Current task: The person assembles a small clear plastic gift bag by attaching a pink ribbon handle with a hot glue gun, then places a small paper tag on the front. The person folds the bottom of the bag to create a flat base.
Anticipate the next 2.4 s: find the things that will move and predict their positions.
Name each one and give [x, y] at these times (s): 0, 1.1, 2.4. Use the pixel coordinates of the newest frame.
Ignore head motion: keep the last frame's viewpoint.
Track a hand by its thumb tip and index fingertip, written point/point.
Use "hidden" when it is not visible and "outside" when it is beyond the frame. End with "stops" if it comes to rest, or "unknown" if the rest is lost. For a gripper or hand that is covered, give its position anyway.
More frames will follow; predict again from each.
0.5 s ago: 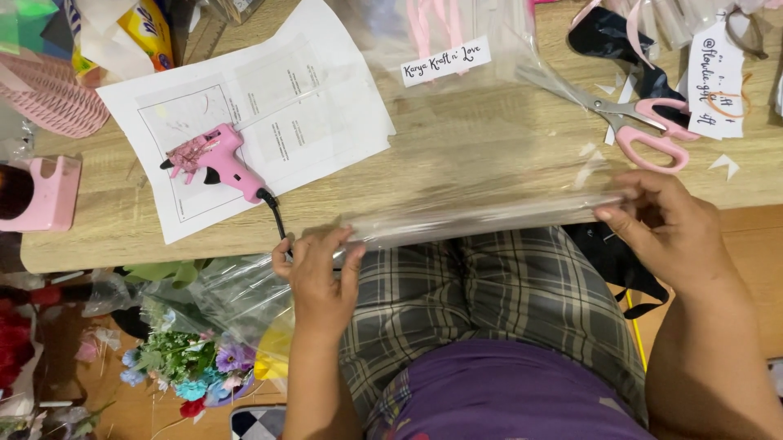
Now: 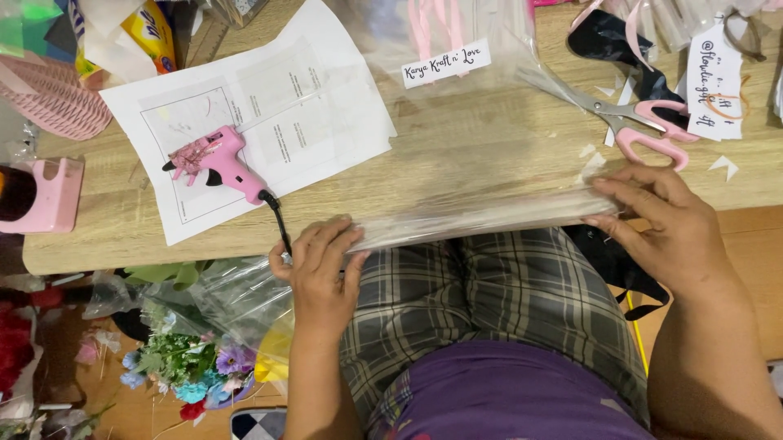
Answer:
clear plastic gift bag with pink ribbon handles and label: [455, 104] [460, 129] [463, 145]
left hand: [367, 247]/[361, 233] [353, 244]/[340, 227] [374, 245]/[352, 223]
right hand: [591, 224]/[598, 184] [609, 216]/[636, 180] [588, 229]/[601, 181]

